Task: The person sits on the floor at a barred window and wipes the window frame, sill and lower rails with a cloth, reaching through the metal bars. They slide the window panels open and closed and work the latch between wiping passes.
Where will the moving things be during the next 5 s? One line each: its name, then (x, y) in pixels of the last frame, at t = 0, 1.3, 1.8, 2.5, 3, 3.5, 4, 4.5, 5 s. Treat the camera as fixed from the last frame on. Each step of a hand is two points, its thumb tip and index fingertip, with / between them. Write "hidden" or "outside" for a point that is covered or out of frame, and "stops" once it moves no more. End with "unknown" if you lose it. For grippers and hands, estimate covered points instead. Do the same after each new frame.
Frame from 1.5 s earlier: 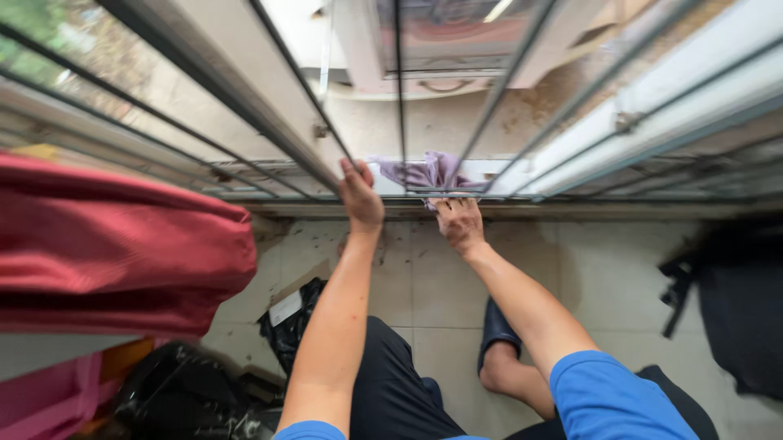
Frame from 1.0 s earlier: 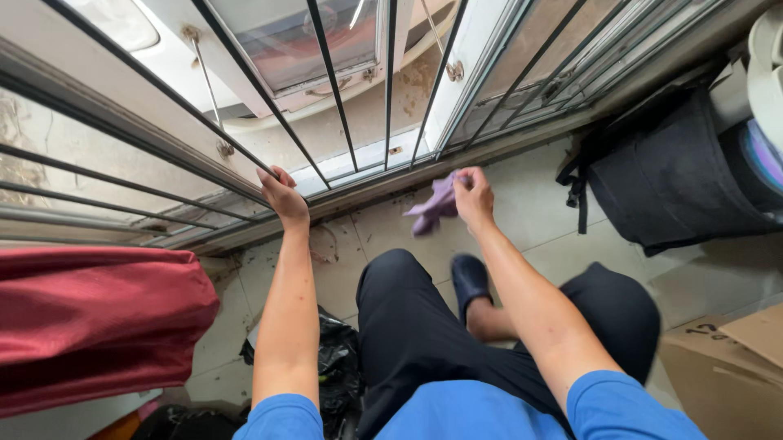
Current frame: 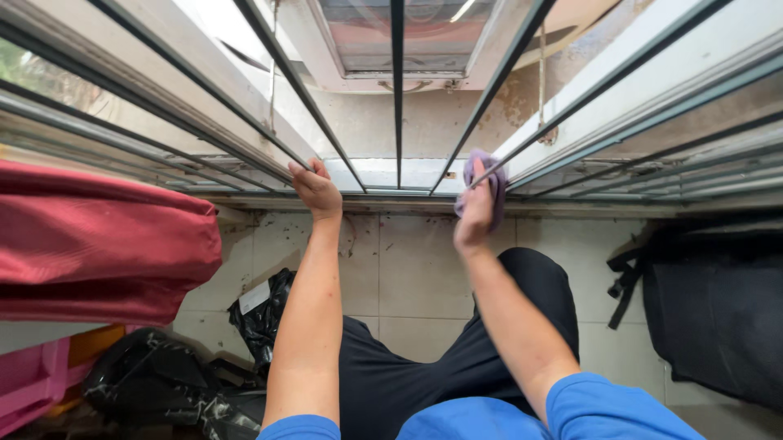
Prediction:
purple cloth: (486, 186) (461, 170) (443, 157) (517, 124) (526, 121) (446, 200) (385, 188) (356, 192) (395, 273)
left hand: (291, 160)/(314, 181) (286, 159)/(310, 178) (289, 153)/(314, 173) (483, 135)/(494, 132) (498, 129)/(522, 125) (432, 212)/(427, 205) (382, 197)/(371, 186) (303, 171)/(308, 160) (409, 257)/(394, 253)
right hand: (463, 194)/(476, 162) (438, 176)/(440, 164) (489, 155)/(463, 144) (499, 180)/(517, 129) (490, 216)/(524, 173) (455, 235)/(460, 205) (441, 202)/(443, 186) (442, 178)/(458, 124) (451, 130)/(447, 136)

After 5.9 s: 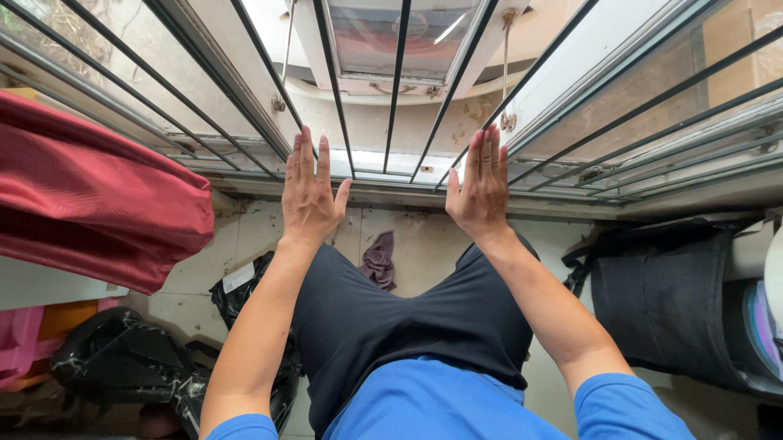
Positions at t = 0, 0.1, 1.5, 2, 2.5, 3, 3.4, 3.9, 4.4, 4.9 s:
white-framed glass window panel: (398, 40) (398, 40) (396, 12) (395, 24) outside outside (402, 4) (399, 41) (402, 69) (401, 70)
metal window stay hook: (288, 49) (288, 49) (288, 49) (288, 49) (288, 49) (288, 49) (288, 49) (288, 49) (288, 49) (314, 148)
metal window stay hook: (505, 67) (505, 67) (505, 67) (505, 67) (505, 45) (474, 52) (488, 142) stops
left hand: (349, 178)/(322, 134) (338, 154)/(310, 111) outside outside outside outside outside outside (296, 9)/outside (303, 16)/outside
right hand: (452, 173)/(485, 132) (446, 176)/(481, 133) (497, 85)/(487, 95) (494, 96)/(478, 97) (486, 51)/(501, 59) (479, 64)/(483, 67) (477, 76)/(450, 95) (425, 194)/(428, 183) (377, 186)/(377, 172) (316, 157)/(313, 137)

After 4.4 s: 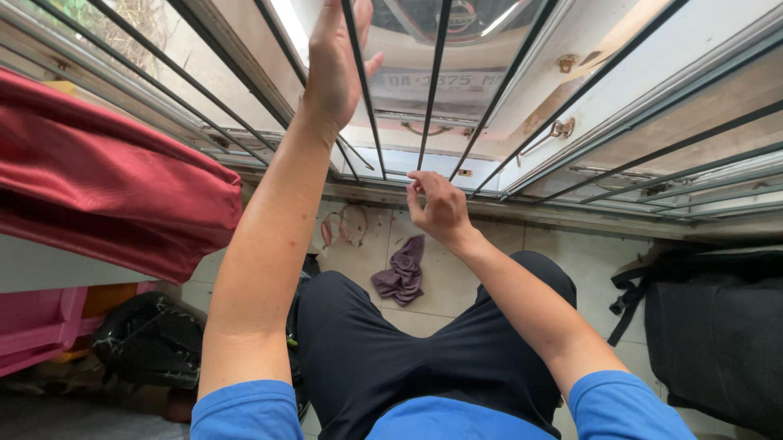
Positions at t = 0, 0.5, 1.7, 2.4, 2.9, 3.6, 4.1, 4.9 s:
purple cloth: (401, 273) (401, 273) (401, 272) (400, 227) (413, 268) stops
white-framed glass window panel: (443, 64) (441, 66) (442, 95) (439, 89) (439, 89) (432, 98) (433, 94) (432, 81)
metal window stay hook: (356, 154) (344, 148) hidden hidden (320, 125) stops
left hand: outside (331, 7)/outside (341, 58)/(352, 22) (402, 243)/(400, 225) (407, 247)/(408, 214) (422, 182)/(427, 162) (422, 182)/(428, 165) (416, 180)/(423, 169)
right hand: (409, 190)/(410, 175) (347, 156)/(345, 136) (405, 280)/(406, 260) (414, 218)/(412, 213) (423, 207)/(422, 203) (456, 201)/(458, 189) (455, 194)/(459, 175) (461, 186)/(459, 171)

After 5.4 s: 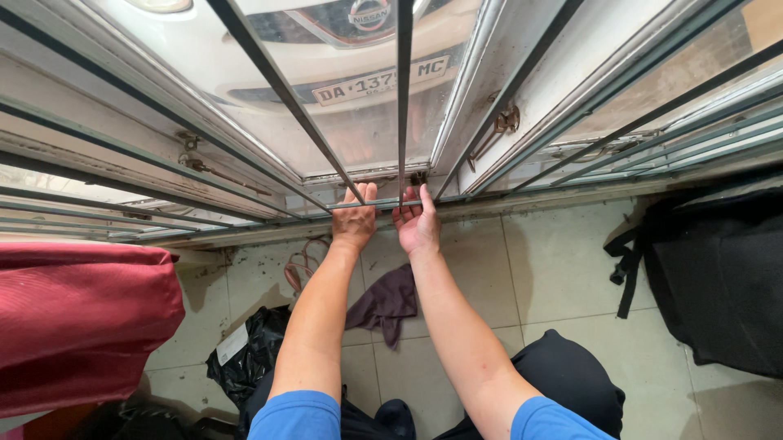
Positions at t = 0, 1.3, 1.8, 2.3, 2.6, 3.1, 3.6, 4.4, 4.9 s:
purple cloth: (385, 303) (384, 303) (407, 216) (356, 219) (356, 213) (380, 210) (322, 203) (324, 211) (364, 221)
white-framed glass window panel: (343, 92) (355, 122) (349, 129) stops
left hand: (373, 205)/(373, 188) (382, 217)/(376, 187) (373, 262)/(358, 240) (376, 287)/(368, 265) (368, 291)/(358, 269) (385, 251)/(364, 221) (331, 248)/(320, 229) (342, 249)/(325, 221) (372, 235)/(371, 224)
right hand: (424, 182)/(415, 185) (397, 318)/(406, 291) (375, 221)/(395, 199) (355, 224)/(378, 200) (330, 237)/(342, 201) (383, 208)/(397, 192) (323, 228)/(320, 201) (333, 230)/(336, 217) (387, 224)/(396, 216)

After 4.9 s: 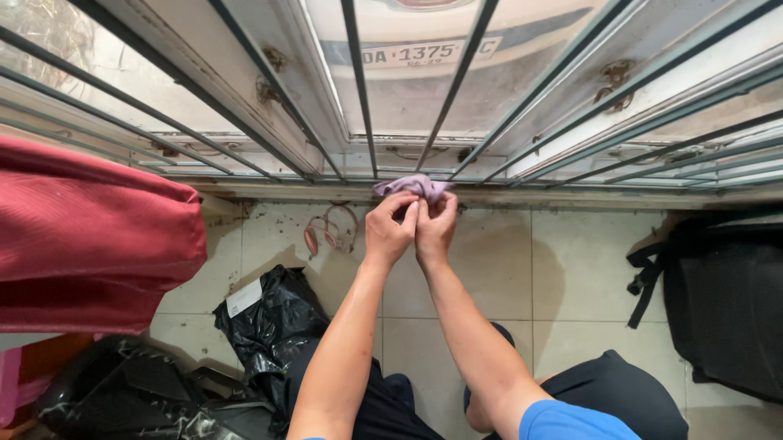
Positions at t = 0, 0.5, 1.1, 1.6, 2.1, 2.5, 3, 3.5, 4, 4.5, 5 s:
purple cloth: (412, 187) (407, 150) (424, 144) (424, 143) (423, 162) (461, 222) (494, 174) (493, 167) (493, 170) (501, 187) (493, 157)
left hand: (413, 204)/(412, 192) (380, 211)/(377, 195) (386, 211)/(382, 193) (385, 217)/(380, 196) (393, 217)/(384, 183) (449, 228)/(449, 220) (459, 229)/(458, 198) (438, 233)/(440, 204) (466, 225)/(463, 181) (459, 222)/(457, 185) (456, 183)/(461, 166)
right hand: (424, 196)/(433, 190) (394, 174)/(392, 153) (415, 180)/(410, 143) (412, 194)/(405, 151) (406, 200)/(407, 189) (444, 247)/(454, 232) (460, 200)/(483, 176) (445, 195)/(472, 178) (472, 183)/(480, 185) (491, 188)/(495, 189) (506, 154)/(494, 146)

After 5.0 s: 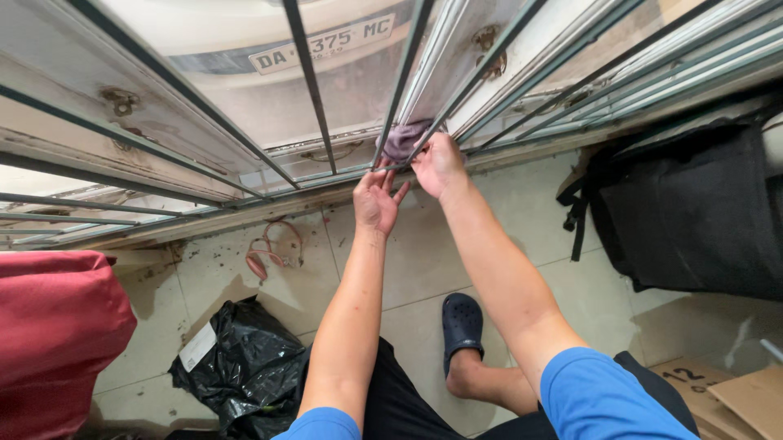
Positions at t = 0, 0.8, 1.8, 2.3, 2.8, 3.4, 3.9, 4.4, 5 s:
purple cloth: (407, 141) (432, 166) (383, 137) (386, 153) (381, 150) (383, 155) (304, 176) (279, 186) (266, 168)
left hand: (380, 174)/(381, 156) (382, 177)/(364, 143) (368, 187)/(380, 182) (381, 202)/(379, 170) (363, 197)/(366, 165) (365, 192)/(356, 157) (300, 239)/(279, 204) (292, 234)/(277, 203) (298, 186)/(290, 169)
right hand: (419, 135)/(405, 130) (423, 189)/(434, 185) (371, 139)/(362, 140) (396, 183)/(395, 171) (360, 191)/(365, 171) (353, 205)/(372, 164) (302, 214)/(300, 192) (282, 224)/(276, 208) (299, 196)/(268, 185)

